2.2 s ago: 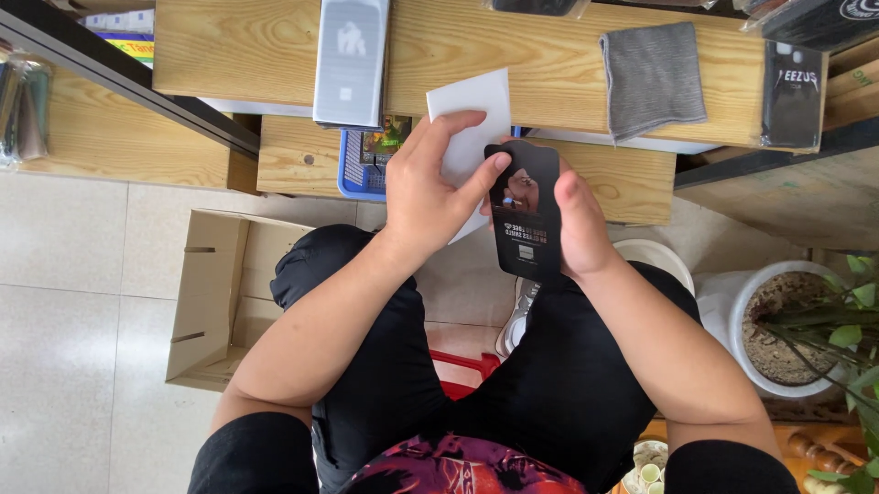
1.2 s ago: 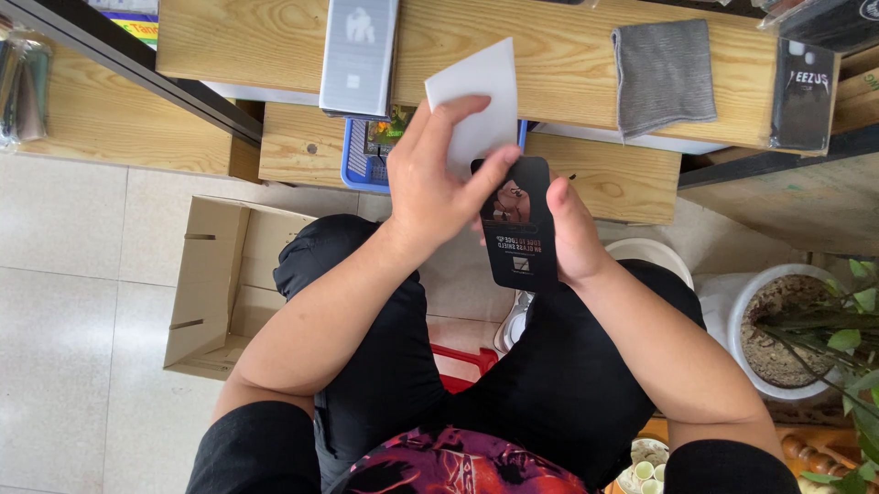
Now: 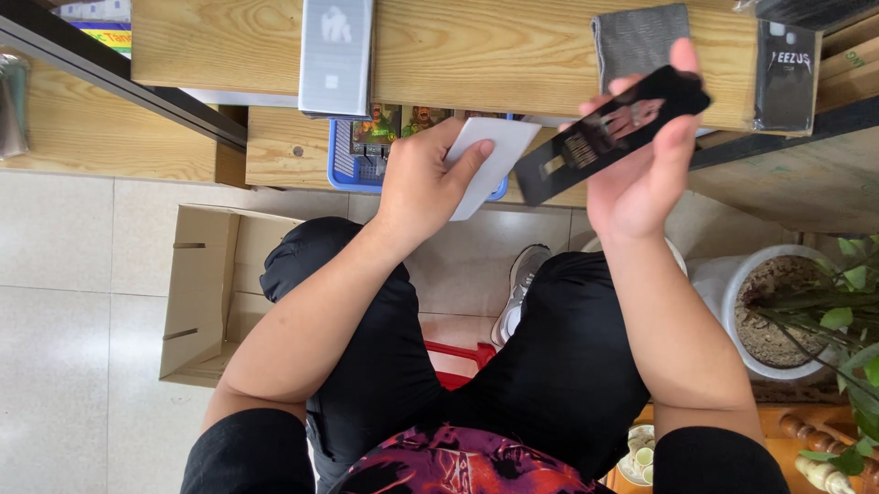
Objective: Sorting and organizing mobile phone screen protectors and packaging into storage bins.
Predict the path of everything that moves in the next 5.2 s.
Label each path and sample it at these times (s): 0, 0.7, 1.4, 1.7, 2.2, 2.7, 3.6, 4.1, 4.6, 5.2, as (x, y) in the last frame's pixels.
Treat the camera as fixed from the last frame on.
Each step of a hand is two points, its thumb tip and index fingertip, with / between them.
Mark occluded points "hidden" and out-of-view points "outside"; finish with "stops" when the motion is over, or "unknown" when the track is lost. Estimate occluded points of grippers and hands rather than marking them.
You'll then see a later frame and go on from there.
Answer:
black printed screen protector: (611, 134) (618, 121) (527, 119) (531, 126) hidden hidden hidden hidden hidden hidden
white translucent sleeve: (490, 162) (497, 153) (492, 181) (488, 200) (491, 200) (483, 177) (448, 157) (516, 187) (484, 207) (449, 158)
left hand: (483, 144)/(468, 159) (494, 161)/(472, 168) (500, 157)/(496, 156) (507, 161)/(507, 158) (500, 152)/(503, 153) (492, 134)/(492, 136) (365, 67)/(408, 83) (505, 159)/(493, 172) (491, 139)/(481, 171) (412, 71)/(409, 119)
right hand: (682, 121)/(682, 51) (708, 98)/(671, 72) (555, 138)/(554, 105) (546, 147)/(548, 106) (506, 179)/(509, 137) (484, 187)/(493, 151) (449, 233)/(453, 262) (545, 133)/(519, 158) (527, 149)/(510, 166) (455, 207)/(450, 223)

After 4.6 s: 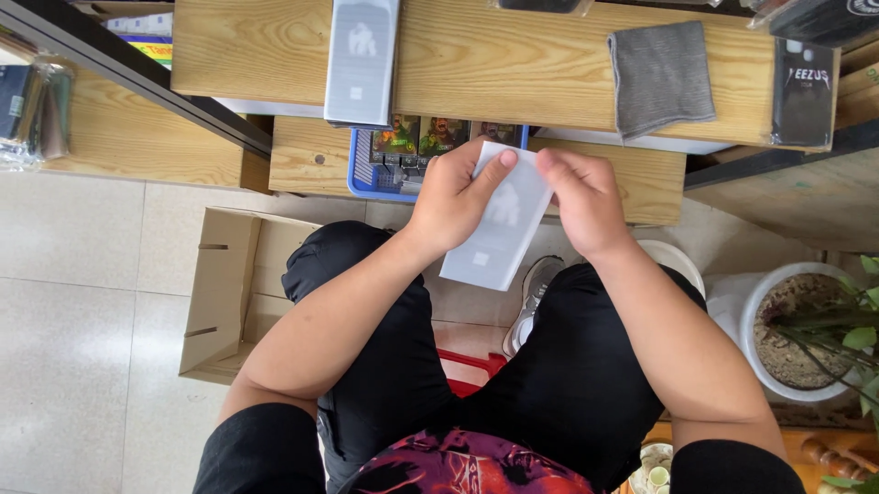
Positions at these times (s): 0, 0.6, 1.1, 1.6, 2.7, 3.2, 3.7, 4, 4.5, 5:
white translucent sleeve: (500, 215) (467, 167) (452, 94) (370, 41) hidden hidden hidden hidden hidden hidden
stack of screen protectors in white sleeves: (361, 59) (361, 59) (361, 59) (361, 59) (536, 100) (550, 55) (546, 51) (543, 67) (540, 65) (548, 72)
left hand: (508, 150)/(497, 180) (434, 84)/(430, 130) (434, 106)/(413, 57) (397, 52)/(351, 41) (524, 159)/(500, 97) (531, 96)/(517, 40) (510, 91)/(522, 44) (506, 83)/(507, 74) (499, 87)/(500, 78) (514, 92)/(511, 100)
right hand: (543, 160)/(526, 176) (471, 215)/(466, 230) (486, 196)/(479, 212) (476, 224)/(470, 227) (521, 118)/(518, 111) (551, 68)/(552, 47) (549, 70)/(548, 52) (546, 80)/(545, 62) (539, 86)/(535, 74) (536, 142)/(517, 117)

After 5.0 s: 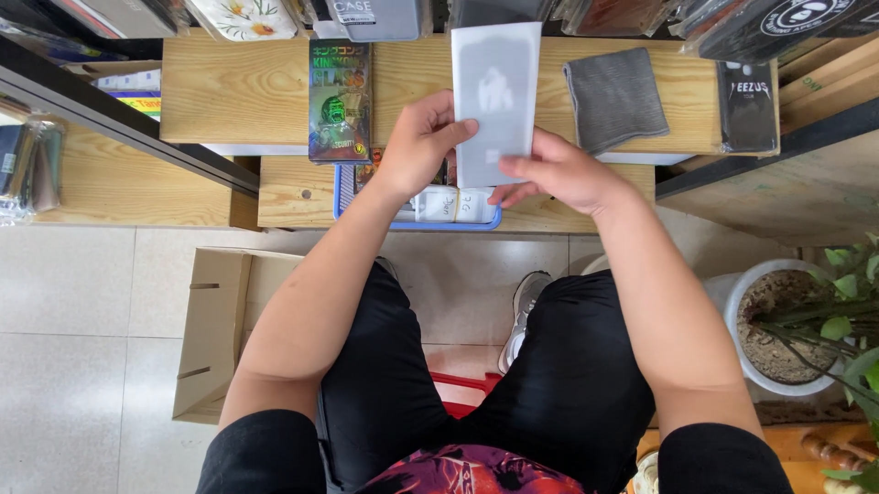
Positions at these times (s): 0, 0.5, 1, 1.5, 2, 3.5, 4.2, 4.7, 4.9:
stack of screen protectors in white sleeves: (494, 104) (473, 161) (489, 150) (493, 142) (490, 136) (506, 121) (496, 103) (469, 120) (496, 126)
left hand: (476, 121)/(474, 129) (463, 165)/(519, 149) (468, 163)/(490, 158) (468, 149)/(480, 160) (453, 135)/(470, 158) (486, 140)/(481, 124) (487, 121)/(470, 109) (506, 153)/(448, 102) (481, 134)/(443, 79)
right hand: (500, 164)/(483, 143) (472, 208)/(466, 231) (472, 216)/(467, 245) (478, 208)/(467, 238) (484, 202)/(470, 228) (489, 149)/(499, 143) (483, 125)/(504, 142) (476, 150)/(489, 178) (482, 162)/(489, 165)

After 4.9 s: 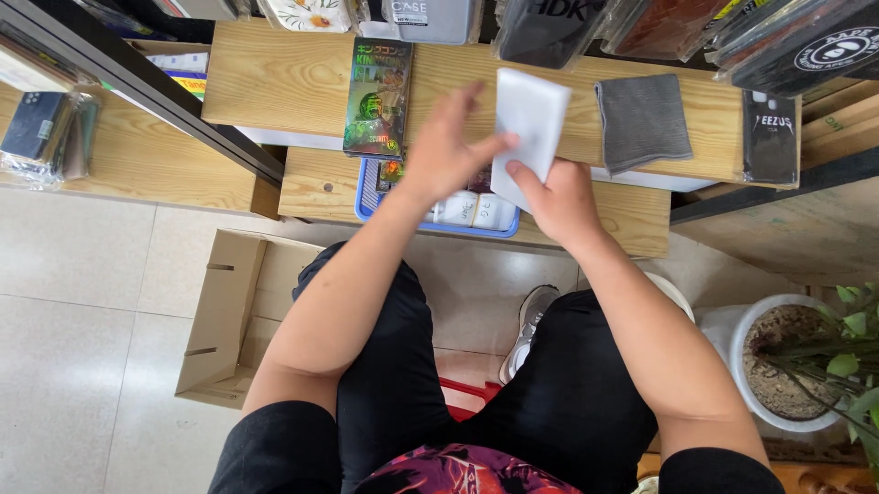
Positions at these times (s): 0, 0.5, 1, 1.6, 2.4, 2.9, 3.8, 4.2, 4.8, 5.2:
stack of screen protectors in white sleeves: (527, 134) (576, 125) (582, 123) (621, 156) (604, 158) (581, 155) hidden hidden hidden hidden
holographic King Kong Glass box: (378, 97) (464, 119) (503, 203) (516, 196) (509, 183) (510, 187) (513, 194) (519, 184) (513, 224) (516, 229)
left hand: (516, 139)/(483, 84) (465, 180)/(432, 86) (508, 189)/(501, 93) (486, 205)/(506, 151) (487, 191)/(511, 139) (488, 194)/(512, 139) (496, 200)/(502, 139) (500, 187)/(499, 113) (505, 199)/(504, 147) (504, 200)/(480, 159)
right hand: (512, 167)/(517, 172) (555, 149)/(558, 125) (555, 146)/(551, 132) (569, 172)/(590, 136) (545, 173)/(572, 139) (542, 174)/(548, 158) (548, 168)/(553, 167) (553, 168)/(579, 125) (556, 171)/(559, 152) (562, 176)/(561, 157)

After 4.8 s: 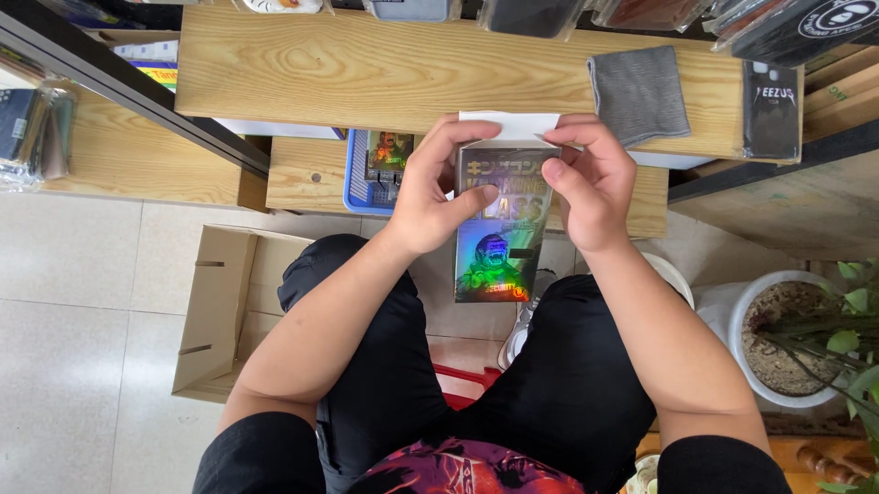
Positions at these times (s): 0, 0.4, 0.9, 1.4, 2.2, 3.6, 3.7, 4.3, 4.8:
holographic King Kong Glass box: (501, 217) (504, 222) (514, 221) (522, 222) (522, 230) (488, 175) (475, 169) (402, 219) (198, 266)
left hand: (494, 189)/(491, 134) (492, 190)/(466, 148) (511, 196)/(485, 124) (521, 199)/(523, 155) (519, 198)/(508, 157) (526, 236)/(480, 140) (512, 229)/(459, 134) (429, 227)/(400, 147) (197, 254)/(175, 201)
right hand: (547, 158)/(549, 137) (553, 163)/(551, 142) (570, 149)/(561, 136) (571, 153)/(576, 144) (569, 174)/(558, 167) (521, 163)/(541, 143) (510, 182)/(530, 140) (514, 188)/(504, 174) (559, 184)/(550, 181)

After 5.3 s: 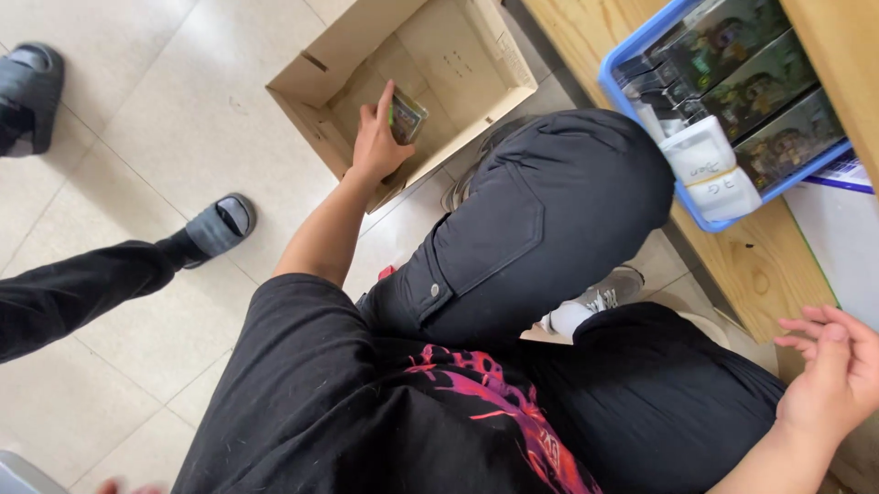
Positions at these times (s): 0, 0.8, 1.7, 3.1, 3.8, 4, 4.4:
holographic King Kong Glass box: (404, 117) (417, 143) (416, 170) hidden hidden hidden hidden
holographic King Kong Glass box: hidden hidden hidden (696, 47) (699, 58) (682, 46) outside
left hand: (409, 148)/(390, 82) (407, 157)/(407, 119) (440, 160)/(437, 144) (677, 63)/(668, 16) (688, 38)/(673, 34) (634, 47)/(627, 46) (666, 158)/(706, 71)
right hand: (835, 325)/(827, 311) (806, 286)/(799, 278) (790, 294)/(783, 282) (791, 344)/(791, 324) (786, 338)/(786, 316) (799, 331)/(800, 308) outside

